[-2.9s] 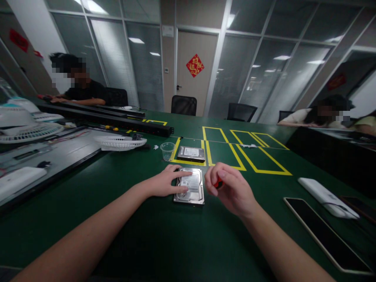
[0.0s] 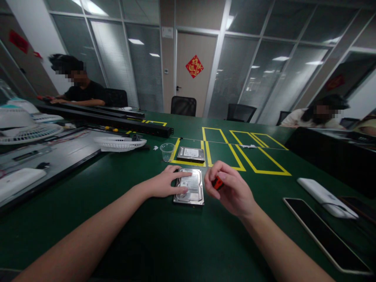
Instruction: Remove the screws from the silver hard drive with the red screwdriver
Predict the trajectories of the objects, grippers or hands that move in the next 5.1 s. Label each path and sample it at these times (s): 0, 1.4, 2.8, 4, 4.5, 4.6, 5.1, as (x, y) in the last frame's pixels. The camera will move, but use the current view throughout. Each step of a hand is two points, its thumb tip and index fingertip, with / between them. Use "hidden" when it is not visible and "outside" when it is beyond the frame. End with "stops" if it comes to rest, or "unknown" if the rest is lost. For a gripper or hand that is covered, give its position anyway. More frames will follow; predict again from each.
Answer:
right hand: (218, 173)/(214, 179) (219, 171)/(216, 185) (224, 166)/(215, 182) (218, 173)/(215, 184) (224, 166)/(215, 181) (223, 166)/(215, 182) (216, 176)/(219, 179)

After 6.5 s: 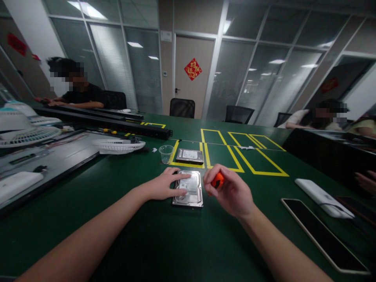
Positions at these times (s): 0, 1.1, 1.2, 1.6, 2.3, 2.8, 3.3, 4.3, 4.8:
right hand: (222, 167)/(213, 183) (218, 172)/(213, 185) (215, 173)/(212, 185) (214, 176)/(215, 182) (215, 175)/(215, 182) (222, 165)/(212, 180) (214, 174)/(215, 179) stops

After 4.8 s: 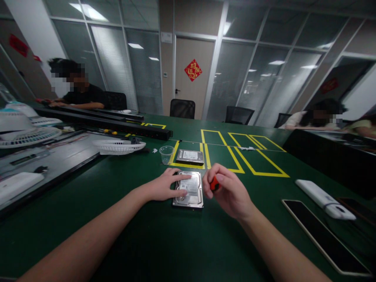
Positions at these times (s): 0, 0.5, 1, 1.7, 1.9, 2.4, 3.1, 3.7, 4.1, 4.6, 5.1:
right hand: (216, 175)/(212, 181) (220, 170)/(211, 182) (215, 178)/(215, 182) (218, 173)/(211, 183) (217, 173)/(210, 184) (216, 174)/(210, 185) (220, 171)/(211, 183) (217, 171)/(209, 184) (217, 172)/(209, 185) (221, 167)/(211, 182) (214, 172)/(211, 177)

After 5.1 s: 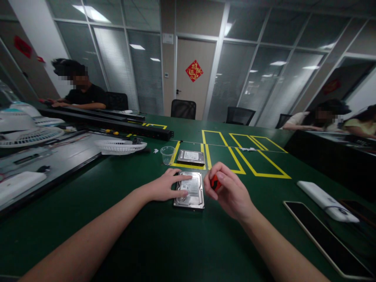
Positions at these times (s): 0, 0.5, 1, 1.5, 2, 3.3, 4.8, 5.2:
right hand: (216, 173)/(212, 178) (217, 174)/(214, 180) (217, 171)/(212, 180) (220, 168)/(211, 180) (222, 167)/(211, 179) (218, 171)/(212, 182) (216, 176)/(215, 178) (218, 172)/(213, 180)

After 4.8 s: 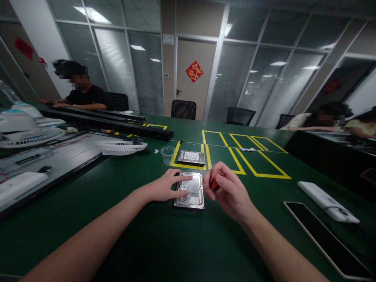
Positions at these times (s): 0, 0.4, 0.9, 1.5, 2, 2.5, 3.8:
right hand: (216, 176)/(215, 178) (218, 172)/(213, 181) (221, 168)/(212, 179) (221, 168)/(212, 180) (216, 173)/(211, 178) (217, 174)/(215, 180) (218, 171)/(211, 181)

